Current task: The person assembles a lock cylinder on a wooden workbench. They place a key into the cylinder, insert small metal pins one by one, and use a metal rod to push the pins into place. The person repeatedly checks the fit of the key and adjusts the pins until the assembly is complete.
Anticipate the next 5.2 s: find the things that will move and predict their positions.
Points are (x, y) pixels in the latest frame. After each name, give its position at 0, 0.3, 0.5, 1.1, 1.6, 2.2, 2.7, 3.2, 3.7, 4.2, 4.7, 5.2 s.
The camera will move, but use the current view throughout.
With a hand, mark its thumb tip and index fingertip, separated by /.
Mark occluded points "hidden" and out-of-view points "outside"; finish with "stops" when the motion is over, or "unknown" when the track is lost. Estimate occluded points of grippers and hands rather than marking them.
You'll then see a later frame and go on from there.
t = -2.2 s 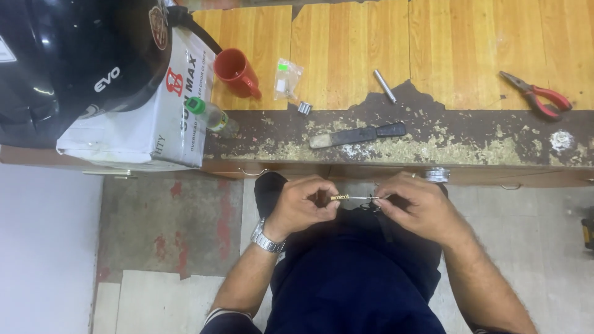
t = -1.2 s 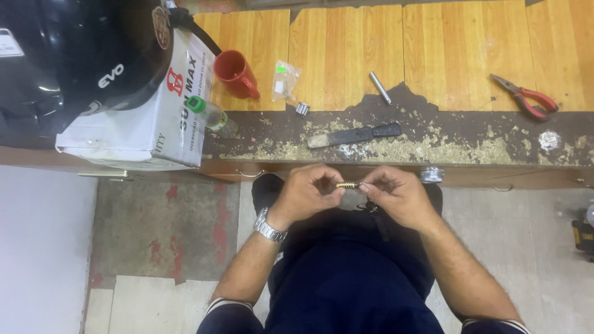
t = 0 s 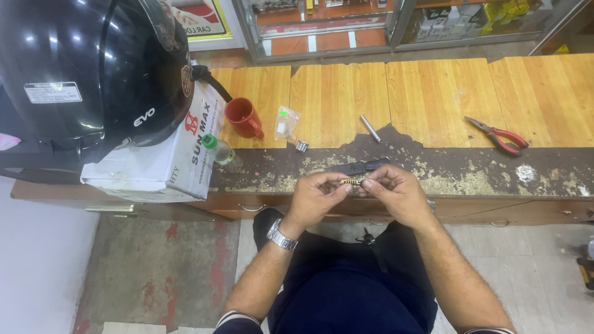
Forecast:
brass lock cylinder plug: (349, 182) (347, 164) (346, 153) (345, 147) (347, 150) (343, 150) (345, 154) (347, 156) (345, 160) (345, 166) (346, 169) (346, 171)
small silver key: (363, 183) (361, 165) (359, 153) (357, 147) (359, 149) (355, 150) (357, 153) (360, 155) (357, 159) (359, 163) stops
left hand: (354, 186)/(351, 177) (350, 173)/(347, 164) (349, 161)/(345, 151) (345, 154)/(343, 146) (348, 158)/(346, 147) (345, 156)/(343, 149) (346, 160)/(344, 150) (349, 164)/(347, 152) (347, 166)/(345, 157) (353, 170)/(351, 161) (355, 173)/(354, 164) (355, 179)/(355, 166)
right hand: (363, 183)/(363, 182) (361, 165)/(360, 164) (359, 154)/(359, 152) (359, 145)/(357, 146) (359, 150)/(355, 146) (357, 148)/(352, 149) (357, 152)/(352, 151) (361, 154)/(354, 147) (357, 155)/(349, 153) (359, 162)/(350, 157) (359, 163)/(350, 159) (364, 167)/(354, 161)

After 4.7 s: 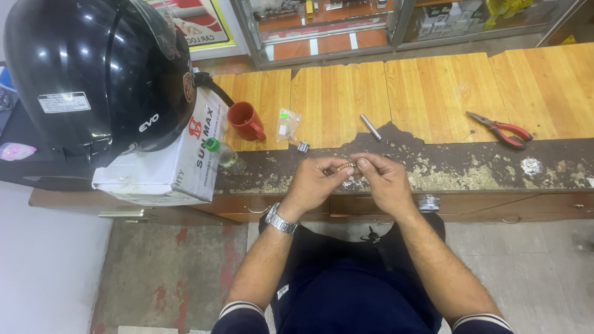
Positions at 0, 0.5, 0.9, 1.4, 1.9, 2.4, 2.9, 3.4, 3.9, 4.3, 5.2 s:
brass lock cylinder plug: (346, 166) (346, 168) (347, 171) (345, 171) (345, 171) (346, 172) (347, 172) (347, 177) stops
small silver key: (358, 164) (359, 165) (360, 169) (358, 171) (358, 171) (358, 172) (360, 171) (360, 176) stops
left hand: (355, 170)/(354, 161) (355, 176)/(355, 163) (351, 177)/(353, 165) (350, 180)/(350, 164) (352, 177)/(350, 164) (352, 180)/(352, 167) (353, 181)/(352, 168) (339, 173)/(349, 172) (341, 176)/(348, 174) stops
right hand: (359, 160)/(350, 156) (364, 164)/(354, 159) (361, 168)/(352, 163) (360, 169)/(351, 165) (360, 169)/(352, 163) (361, 170)/(355, 163) (362, 171)/(355, 165) (363, 174)/(356, 169) stops

